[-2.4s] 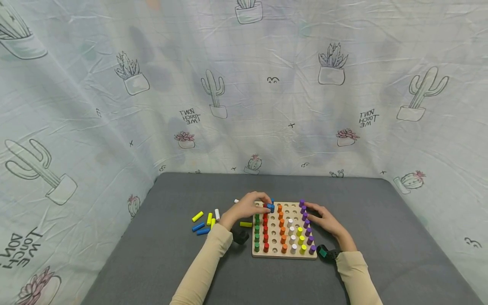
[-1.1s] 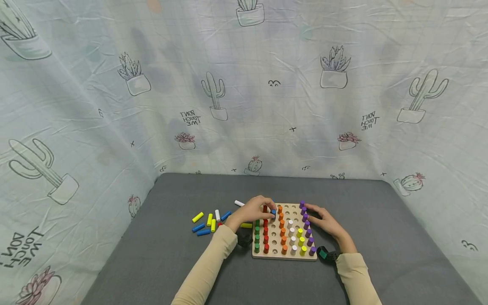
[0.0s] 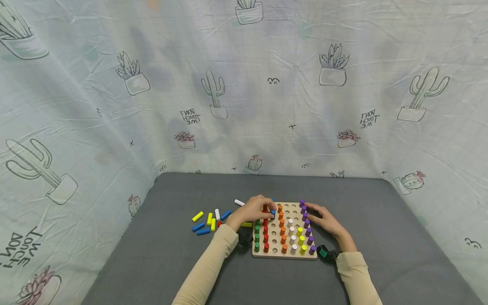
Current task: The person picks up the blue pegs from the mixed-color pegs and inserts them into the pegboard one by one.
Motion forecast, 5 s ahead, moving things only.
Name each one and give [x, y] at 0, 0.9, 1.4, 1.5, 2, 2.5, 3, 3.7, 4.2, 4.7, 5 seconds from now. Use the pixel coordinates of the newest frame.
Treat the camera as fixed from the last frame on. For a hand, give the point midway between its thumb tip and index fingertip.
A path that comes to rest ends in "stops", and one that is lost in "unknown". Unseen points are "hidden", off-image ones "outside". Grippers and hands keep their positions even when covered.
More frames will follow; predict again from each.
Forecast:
left hand: [273, 216] [273, 216] [271, 213] [271, 212] [266, 210] [257, 209] [248, 211] [236, 212] [230, 214] stops

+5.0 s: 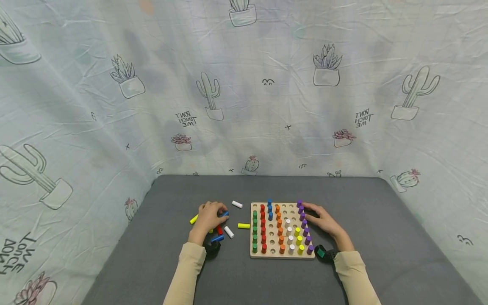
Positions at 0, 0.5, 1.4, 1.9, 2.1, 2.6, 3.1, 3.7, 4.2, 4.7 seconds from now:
blue peg: [225, 214] [224, 213] [226, 210] [232, 209] [236, 209] [241, 210] [246, 209] [253, 209] [260, 209] [267, 211]
left hand: [225, 216] [225, 215] [228, 212] [232, 212] [235, 212] [241, 213] [246, 213] [254, 212] [262, 212] [268, 214]

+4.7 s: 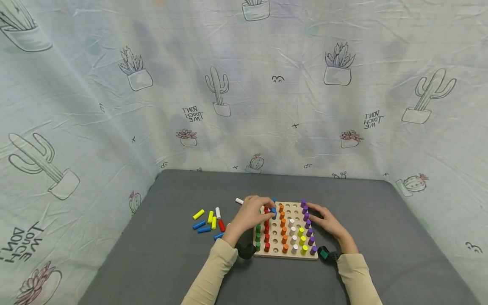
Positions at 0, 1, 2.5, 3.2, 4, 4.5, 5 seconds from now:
blue peg: [273, 210] [276, 215] [275, 219] [275, 219] [274, 222] stops
left hand: [273, 213] [277, 219] [275, 223] [275, 223] [275, 223] [272, 220] [265, 218]

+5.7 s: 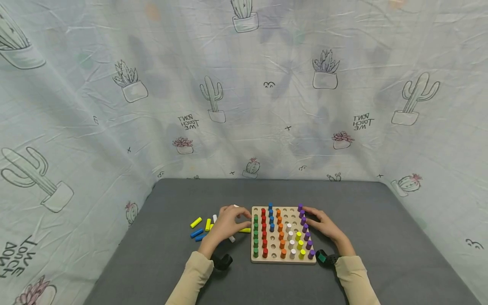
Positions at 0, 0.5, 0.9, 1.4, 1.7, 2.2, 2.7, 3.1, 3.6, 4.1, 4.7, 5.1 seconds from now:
blue peg: [219, 242] [219, 242] [219, 242] [219, 242] [219, 242] [219, 242] [221, 241] [223, 240] [227, 236] [233, 233] [238, 229] [241, 226]
left hand: [249, 223] [241, 226] [235, 229] [227, 233] [225, 236] [220, 243] [221, 244] [222, 244] [227, 239] [232, 236] [236, 232] [240, 230]

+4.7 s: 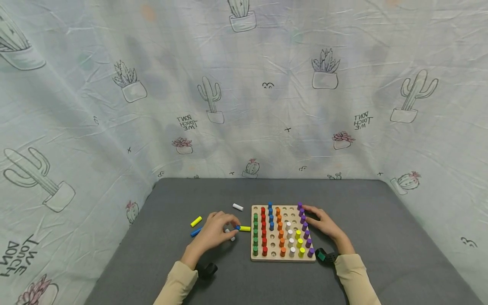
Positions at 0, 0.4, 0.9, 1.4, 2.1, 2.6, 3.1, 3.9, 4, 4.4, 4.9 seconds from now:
blue peg: [237, 228] [240, 225] [247, 223] [254, 221] [263, 224] [269, 224] [272, 227] [272, 231] stops
left hand: [236, 231] [240, 229] [246, 227] [253, 226] [263, 227] [267, 228] [271, 231] stops

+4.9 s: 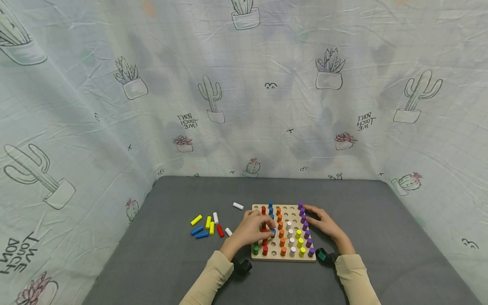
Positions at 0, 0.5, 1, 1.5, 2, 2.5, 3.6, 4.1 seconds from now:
left hand: [273, 234] [272, 232] [265, 228] [257, 226] [252, 226] [248, 226] [223, 232] [213, 235]

